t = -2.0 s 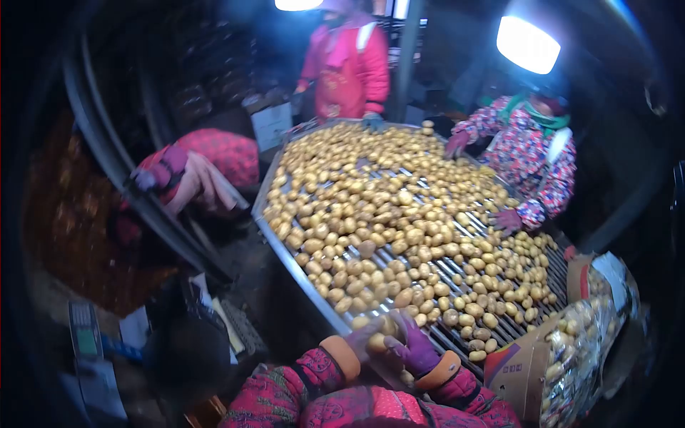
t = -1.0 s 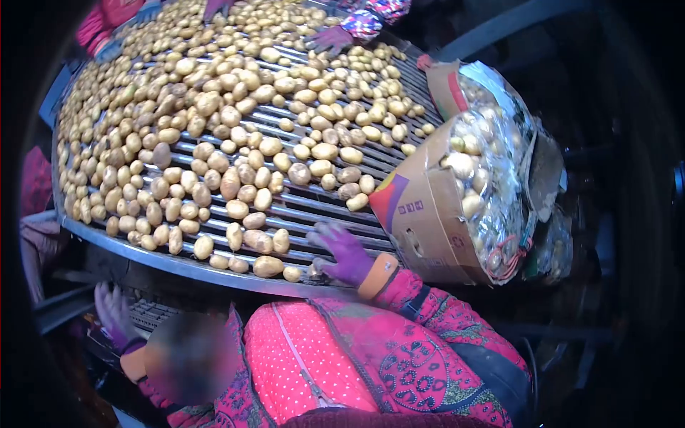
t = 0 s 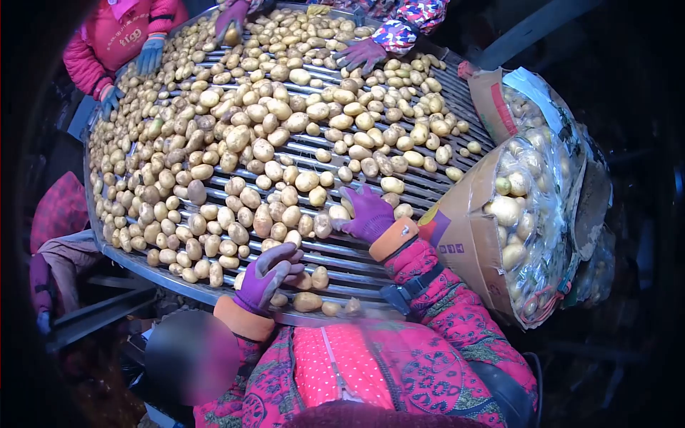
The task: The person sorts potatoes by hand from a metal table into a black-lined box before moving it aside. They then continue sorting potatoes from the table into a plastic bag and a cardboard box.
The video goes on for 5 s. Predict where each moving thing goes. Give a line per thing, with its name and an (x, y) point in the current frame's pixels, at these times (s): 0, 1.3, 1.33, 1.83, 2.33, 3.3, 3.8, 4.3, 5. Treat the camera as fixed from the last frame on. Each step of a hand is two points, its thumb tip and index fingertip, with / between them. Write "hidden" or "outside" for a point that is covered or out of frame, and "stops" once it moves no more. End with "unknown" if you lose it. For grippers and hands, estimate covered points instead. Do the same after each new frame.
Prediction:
handful of yellow potatoes: hidden (263, 256) (265, 256) (269, 263) (270, 260) (235, 302) (171, 389) hidden hidden
left hand: (286, 263)/(291, 248) (229, 241)/(265, 228) (229, 241)/(266, 227) (248, 252)/(278, 233) (234, 245)/(272, 222) (197, 294)/(227, 265) (160, 404)/(154, 379) (139, 344)/(137, 333) (244, 230)/(255, 215)
right hand: (338, 222)/(347, 186) (285, 267)/(277, 232) (300, 248)/(298, 214) (347, 199)/(358, 178) (346, 166)/(350, 148) (265, 289)/(246, 274) (292, 278)/(279, 264) (327, 208)/(333, 184) (393, 157)/(413, 147)

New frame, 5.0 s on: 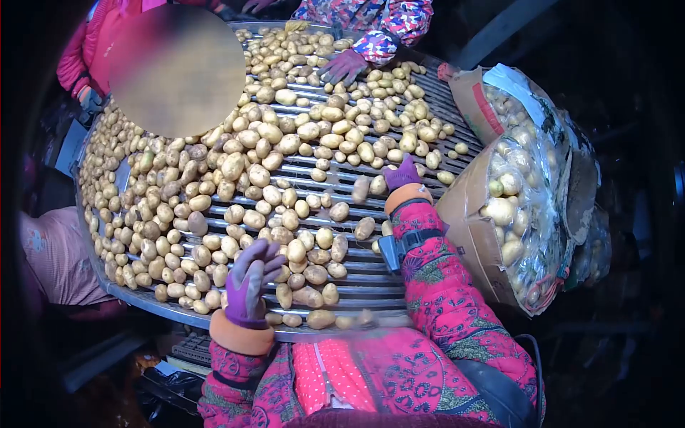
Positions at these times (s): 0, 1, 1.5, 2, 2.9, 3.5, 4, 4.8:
pair of yellow potatoes: hidden (265, 279) (247, 304) (183, 423) hidden hidden hidden hidden
handful of yellow potatoes: hidden hidden hidden hidden hidden (205, 264) (199, 304) (240, 308)
left hand: (256, 260)/(263, 243) (258, 257)/(267, 251) (227, 294)/(243, 262) (176, 416)/(163, 415) (228, 263)/(219, 230) (209, 269)/(199, 251) (168, 312)/(177, 287) (220, 290)/(236, 271)
right hand: (386, 169)/(403, 156) (317, 176)/(314, 159) (291, 237)/(284, 212) (319, 254)/(310, 229) (333, 258)/(325, 239) (295, 235)/(288, 215) (226, 257)/(225, 254) (235, 225)/(225, 211)

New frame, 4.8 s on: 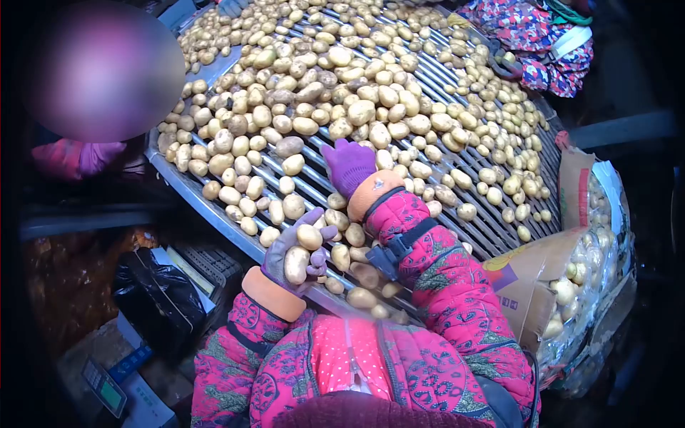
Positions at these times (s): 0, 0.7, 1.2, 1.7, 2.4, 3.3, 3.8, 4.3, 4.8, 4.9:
handful of yellow potatoes: (302, 253) (304, 238) (305, 239) (302, 243) (262, 300) hidden hidden hidden hidden hidden
oval yellow potato: hidden hidden hidden hidden hidden (395, 175) (387, 135) (335, 197) (330, 222) (331, 224)
left hand: (294, 224)/(318, 213) (272, 211)/(312, 206) (275, 214)/(312, 207) (272, 214)/(306, 204) (235, 278)/(261, 267) (277, 269)/(272, 244) (376, 257)/(381, 231) (319, 178)/(337, 166) (324, 195)/(334, 191) (326, 199)/(333, 185)
right hand: (332, 167)/(329, 148) (389, 119)/(393, 101) (381, 173)/(378, 150) (351, 150)/(360, 131) (275, 273)/(271, 248) (365, 271)/(365, 240) (384, 148)/(391, 128) (363, 179)/(362, 141) (405, 117)/(407, 95) (401, 118)/(405, 95)

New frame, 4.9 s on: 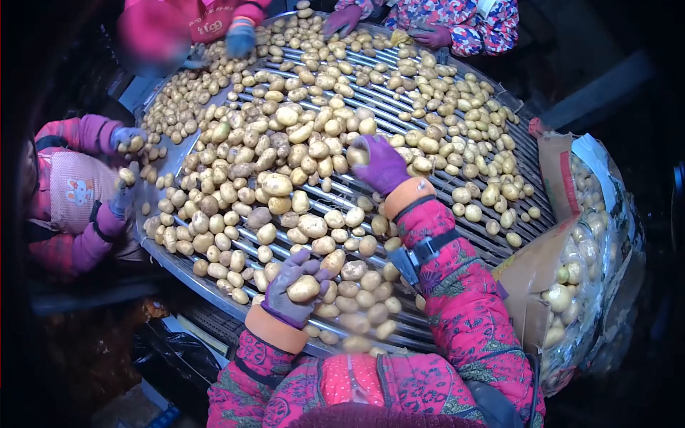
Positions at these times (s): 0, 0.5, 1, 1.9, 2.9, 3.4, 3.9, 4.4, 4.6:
oval yellow potato: (304, 289) (306, 289) (285, 303) hidden hidden hidden hidden hidden hidden
pale oblong potato: (358, 156) (334, 215) hidden hidden hidden hidden hidden hidden hidden
round golden potato: hidden hidden hidden hidden (314, 253) (314, 316) (307, 305) (259, 342) (225, 408)
large pale potato: hidden hidden hidden (361, 214) (369, 242) (323, 284) (309, 273) (253, 314) (210, 391)
small yellow potato: hidden hidden hidden hidden (389, 274) (374, 257) (360, 241) hidden hidden
left hand: (294, 267)/(301, 250) (297, 260)/(307, 239) (258, 275)/(282, 261) (210, 339)/(203, 326) (304, 267)/(313, 226) (301, 305)/(324, 258) (286, 279)/(307, 249) (234, 325)/(249, 286) (202, 403)/(198, 377)
right hand: (356, 165)/(355, 141) (350, 206)/(331, 199) (354, 182)/(360, 155) (355, 224)/(355, 194) (383, 240)/(365, 221) (330, 299)/(317, 257) (379, 212)/(349, 217) (343, 236)/(337, 223) (344, 245)/(331, 229)

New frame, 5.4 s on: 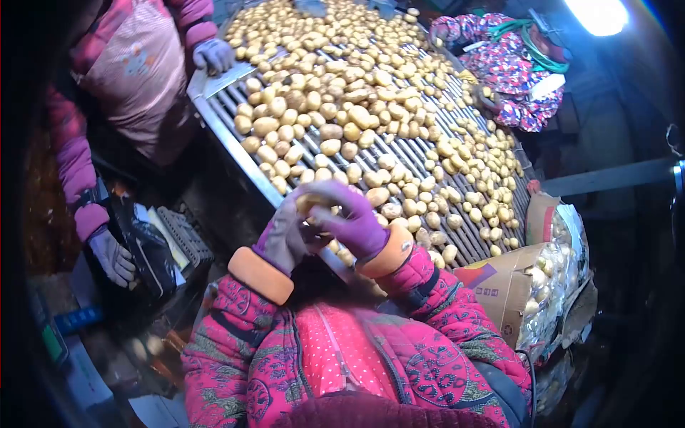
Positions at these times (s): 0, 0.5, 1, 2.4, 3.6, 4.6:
oval tan potato: hidden (364, 121) (336, 164) hidden hidden hidden
left hand: (291, 202)/(306, 190) (300, 163)/(314, 165) (287, 175)/(310, 158) (285, 143)/(287, 133) (298, 137)/(295, 123) (372, 178)/(376, 152)
right hand: (319, 212)/(314, 188) (361, 111)/(358, 107) (360, 153)/(340, 140) (358, 228)/(357, 203) (362, 177)/(362, 159) (392, 155)/(369, 143)

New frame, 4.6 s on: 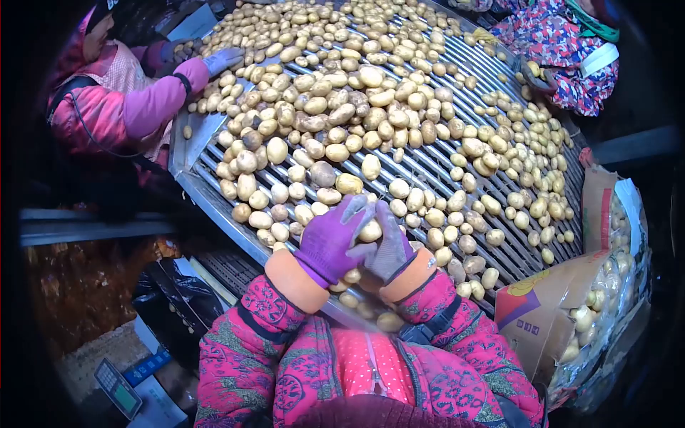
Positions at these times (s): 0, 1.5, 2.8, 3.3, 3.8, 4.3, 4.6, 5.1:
handful of yellow potatoes: (367, 225) (334, 283) hidden hidden hidden hidden hidden hidden
small pale potato: hidden hidden hidden hidden (409, 273) (397, 260) hidden hidden
round yellow potato: hidden hidden hidden hidden (328, 230) (346, 282) (352, 300) hidden
left hand: (369, 240)/(368, 206) (306, 262)/(338, 254) (262, 226)/(256, 208) (266, 214)/(265, 207) (323, 249)/(331, 236) (341, 256)/(357, 261) (370, 301)/(367, 261) (177, 336)/(163, 326)
right hand: (380, 221)/(352, 203) (340, 324)/(348, 277) (389, 271)/(393, 244) (389, 260)/(393, 236) (408, 245)/(387, 247) (419, 239)/(390, 233) (347, 314)/(340, 266) (397, 269)/(401, 242)

